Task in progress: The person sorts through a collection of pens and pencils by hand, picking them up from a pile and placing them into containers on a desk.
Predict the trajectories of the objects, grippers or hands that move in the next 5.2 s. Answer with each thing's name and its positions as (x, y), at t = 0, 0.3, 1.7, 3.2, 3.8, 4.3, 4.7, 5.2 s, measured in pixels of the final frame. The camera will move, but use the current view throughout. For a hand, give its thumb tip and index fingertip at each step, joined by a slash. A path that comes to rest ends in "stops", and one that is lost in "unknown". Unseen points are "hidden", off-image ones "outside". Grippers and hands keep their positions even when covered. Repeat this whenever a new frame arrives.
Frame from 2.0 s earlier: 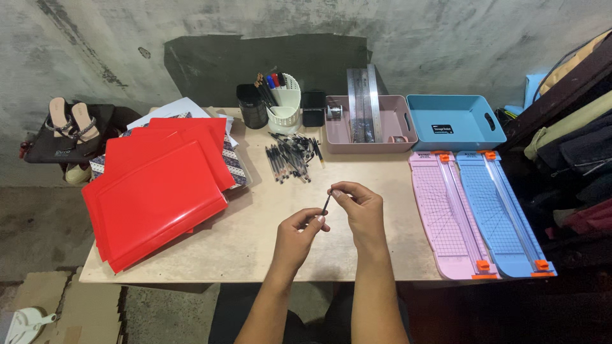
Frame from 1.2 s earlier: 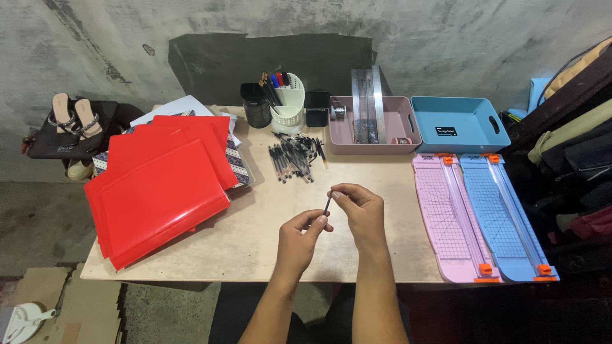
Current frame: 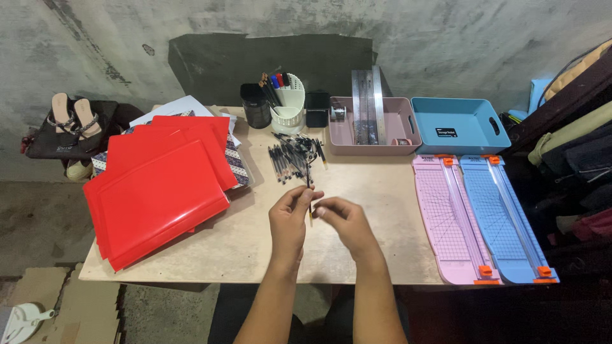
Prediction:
black pen refill with yellow end: (310, 198) (313, 194) (298, 190) (301, 206) (305, 195) (293, 175) (289, 125) (271, 114)
left hand: (309, 192)/(314, 187) (312, 181)/(315, 175) (298, 188)/(301, 185) (303, 192)/(287, 171) (305, 200)/(304, 191) (289, 183)/(287, 175) (270, 133)/(269, 126) (262, 125)/(259, 117)
right hand: (319, 210)/(314, 203) (312, 216)/(307, 216) (319, 215)/(315, 216) (304, 217)/(303, 209) (305, 203)/(306, 195) (293, 177)/(294, 171) (282, 123)/(283, 118) (274, 110)/(274, 107)

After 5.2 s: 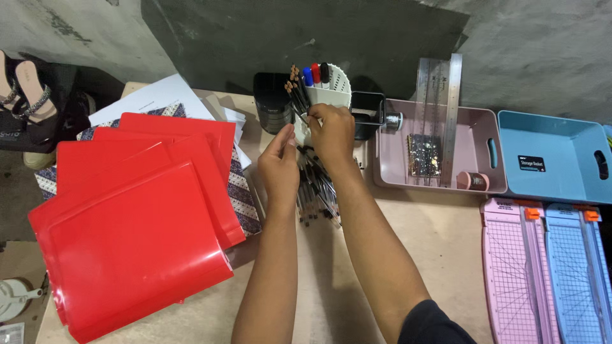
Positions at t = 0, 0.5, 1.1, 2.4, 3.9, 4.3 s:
left hand: (291, 139)/(288, 125) (302, 143)/(295, 124) (329, 202)/(323, 183) (332, 223)/(333, 216) (337, 236)/(336, 229) (335, 244)/(334, 232)
right hand: (310, 117)/(311, 113) (306, 124)/(307, 120) (365, 198)/(368, 198) (365, 190)/(365, 178) (363, 174)/(361, 169) (370, 211)/(372, 210)

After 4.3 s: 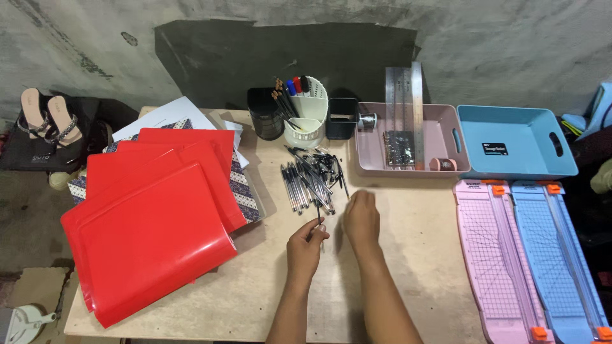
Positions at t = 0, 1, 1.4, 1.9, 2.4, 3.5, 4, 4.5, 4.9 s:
black pen refill with yellow end: (320, 225) (321, 238) (325, 240) (329, 256) (319, 252) (315, 255) (313, 259) (347, 287) (340, 278)
left hand: (323, 228)/(322, 220) (323, 245)/(322, 238) (325, 242)/(329, 237) (324, 258)/(330, 249) (320, 259)/(325, 249) (280, 252)/(284, 246) (315, 259)/(321, 259) (354, 294)/(349, 288) (346, 282)/(340, 278)
right hand: (354, 199)/(355, 197) (336, 224)/(337, 223) (353, 226)/(350, 222) (375, 254)/(363, 249) (350, 254)/(340, 251) (361, 264)/(351, 259) (341, 278)/(335, 270) (360, 257)/(354, 256) (357, 255)/(344, 248)

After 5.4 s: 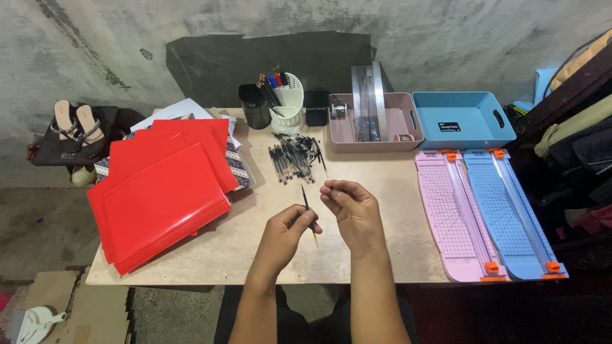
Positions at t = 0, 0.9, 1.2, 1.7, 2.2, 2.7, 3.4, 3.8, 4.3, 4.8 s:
left hand: (311, 213)/(316, 222) (321, 222)/(323, 225) stops
right hand: (337, 192)/(336, 185) (334, 190)/(334, 182) (331, 192)/(332, 184) (332, 193)/(332, 185) (326, 197)/(327, 187) (324, 195)/(326, 183) (320, 196)/(324, 185) (320, 195)/(322, 186) (323, 197)/(327, 183) (322, 200)/(326, 189)

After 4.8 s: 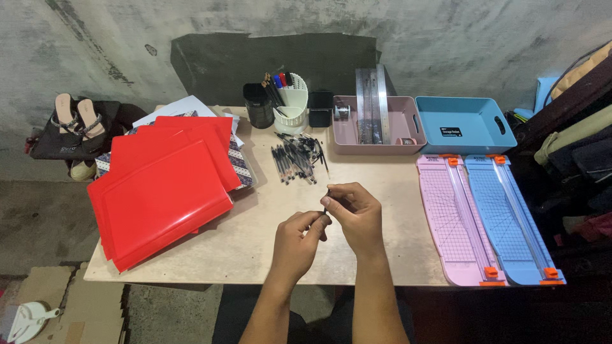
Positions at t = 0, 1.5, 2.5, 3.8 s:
black pen refill with yellow end: (323, 213) (337, 193) (303, 192) (275, 114)
left hand: (325, 219)/(329, 220) (315, 197)/(317, 190) (307, 191)/(307, 190) (270, 123)/(261, 116)
right hand: (325, 200)/(330, 190) (338, 192)/(336, 187) (314, 205)/(314, 197) (279, 112)/(279, 109)

